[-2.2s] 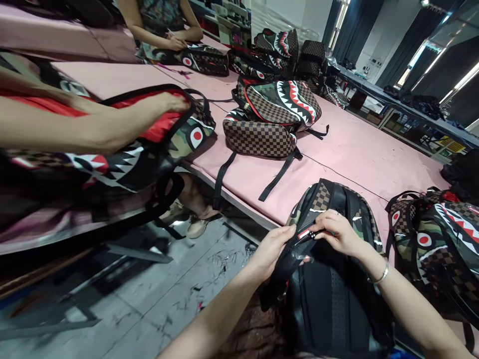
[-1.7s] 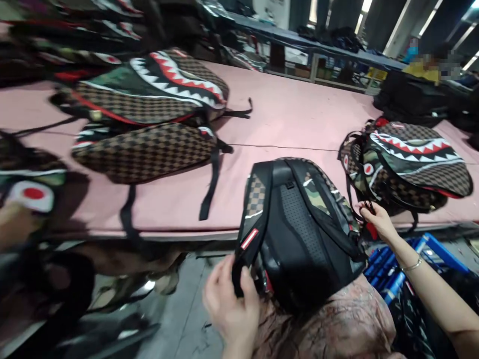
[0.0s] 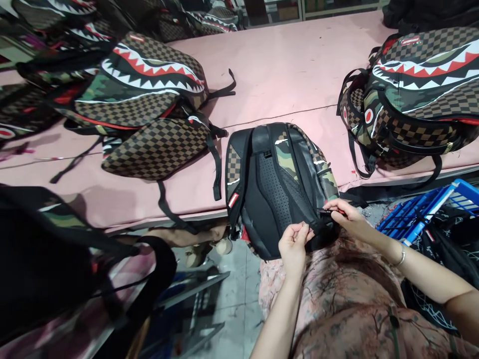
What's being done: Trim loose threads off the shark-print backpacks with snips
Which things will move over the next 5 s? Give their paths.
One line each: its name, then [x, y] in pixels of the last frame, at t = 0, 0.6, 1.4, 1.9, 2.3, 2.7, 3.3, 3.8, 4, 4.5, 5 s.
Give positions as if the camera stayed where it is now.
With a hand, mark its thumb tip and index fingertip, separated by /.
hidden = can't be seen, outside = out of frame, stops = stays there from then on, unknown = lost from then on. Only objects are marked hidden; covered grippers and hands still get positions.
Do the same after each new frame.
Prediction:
thread snips: [329, 210] [325, 211] [327, 215] [322, 221] [326, 197] [321, 198] [329, 191] [320, 202] [325, 194] [324, 205] [327, 212]
left hand: [307, 225]/[307, 228] [304, 223]/[304, 232] [306, 202]/[301, 204] [301, 206]/[296, 202] [304, 207]/[300, 199] [304, 208]/[301, 200] [306, 207]/[303, 199] [307, 207]/[304, 201] [302, 208]/[299, 200] [306, 208]/[293, 199] [315, 209]/[317, 209]
right hand: [329, 215]/[324, 212] [327, 210]/[324, 210] [325, 213]/[326, 214] [321, 216]/[319, 217] [328, 198]/[327, 194] [325, 198]/[323, 196] [328, 196]/[326, 193] [323, 202]/[322, 200] [324, 198]/[322, 196] [318, 211]/[318, 207] [325, 215]/[321, 213]

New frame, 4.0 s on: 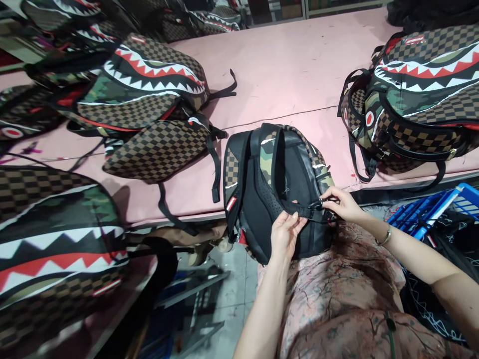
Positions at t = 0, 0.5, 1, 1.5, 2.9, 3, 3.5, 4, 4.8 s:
thread snips: [323, 200] [322, 211] [325, 218] [329, 217] [330, 211] [330, 208] [327, 207] [332, 213] [334, 215]
left hand: [299, 215]/[296, 206] [303, 214]/[291, 205] [313, 215]/[315, 215] [310, 211]/[311, 221] [321, 222]/[319, 221] [321, 222]/[319, 221] [321, 222]/[318, 223] [314, 215]/[309, 223] [314, 216]/[309, 221]
right hand: [322, 205]/[320, 202] [316, 217]/[316, 212] [323, 221]/[319, 219] [321, 221]/[322, 219] [330, 209]/[331, 213] [329, 208]/[329, 211] [327, 205]/[329, 207] [335, 212]/[333, 214] [333, 218]/[331, 217]

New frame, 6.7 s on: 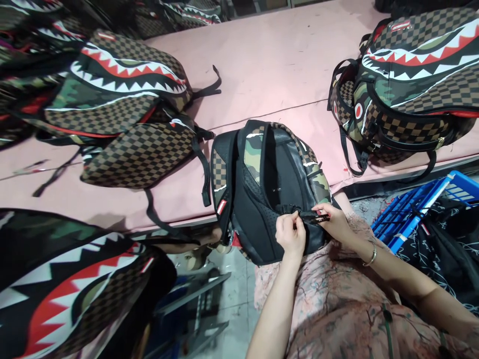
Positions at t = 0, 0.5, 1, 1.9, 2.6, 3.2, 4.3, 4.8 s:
shark-print checkered camo backpack: [269, 191] [271, 194] [267, 195] [260, 201] [263, 201] [265, 198] [272, 210] [274, 197]
thread snips: [316, 217] [346, 223] [326, 219] [308, 225] [321, 211] [305, 214] [322, 156] [309, 127]
left hand: [296, 216]/[298, 215] [323, 253]/[327, 248] [256, 253]/[263, 246] [282, 234]/[283, 234] [291, 239]/[296, 241] [290, 240]/[292, 235] [204, 202]/[205, 201] [213, 195]/[209, 196]
right hand: [318, 218]/[314, 212] [329, 234]/[330, 241] [316, 230]/[324, 232] [314, 228]/[311, 222] [317, 215]/[313, 211] [314, 218]/[307, 210] [312, 155]/[311, 162] [298, 136]/[297, 138]

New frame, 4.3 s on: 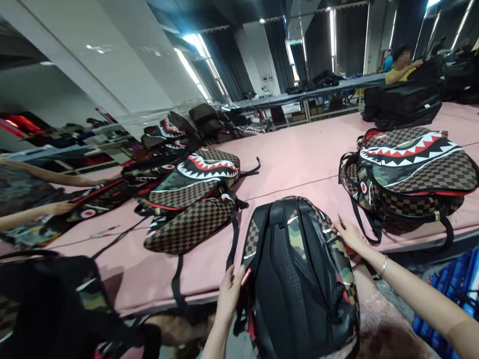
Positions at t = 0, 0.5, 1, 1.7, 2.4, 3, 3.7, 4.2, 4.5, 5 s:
shark-print checkered camo backpack: [299, 279] [300, 265] [292, 239] [258, 265] [277, 254] [281, 250] [288, 257] [288, 266] [290, 267] [279, 275]
thread snips: [341, 223] [328, 200] [360, 200] [333, 231] [358, 221] [358, 225] [370, 202] [351, 195] [343, 193] [340, 228]
right hand: [333, 223]/[332, 228] [320, 207]/[319, 209] [343, 197]/[338, 189] [332, 233]/[322, 216] [362, 226]/[350, 213] [369, 230]/[360, 214] [360, 206]/[352, 200] [342, 199]/[339, 194] [338, 197]/[336, 196] [329, 236]/[328, 212]

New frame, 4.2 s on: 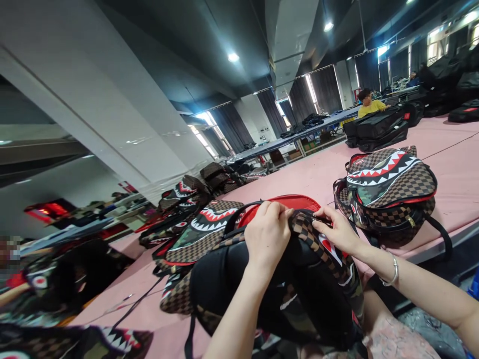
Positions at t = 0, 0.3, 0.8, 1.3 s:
shark-print checkered camo backpack: [277, 279] [277, 279] [274, 290] [255, 290]
thread snips: [320, 218] [313, 218] [314, 245] [290, 181]
left hand: [288, 208]/[286, 216] [288, 208]/[286, 215] [192, 239]/[197, 232] [269, 319]/[247, 302]
right hand: [313, 223]/[312, 219] [309, 222]/[309, 221] [308, 253]/[304, 234] [279, 192]/[282, 188]

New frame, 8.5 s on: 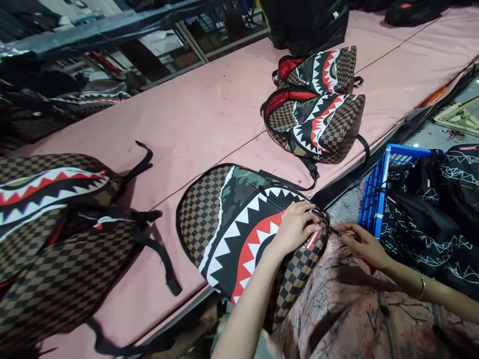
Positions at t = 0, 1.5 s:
left hand: [320, 225]/[319, 223] [302, 220]/[306, 222]

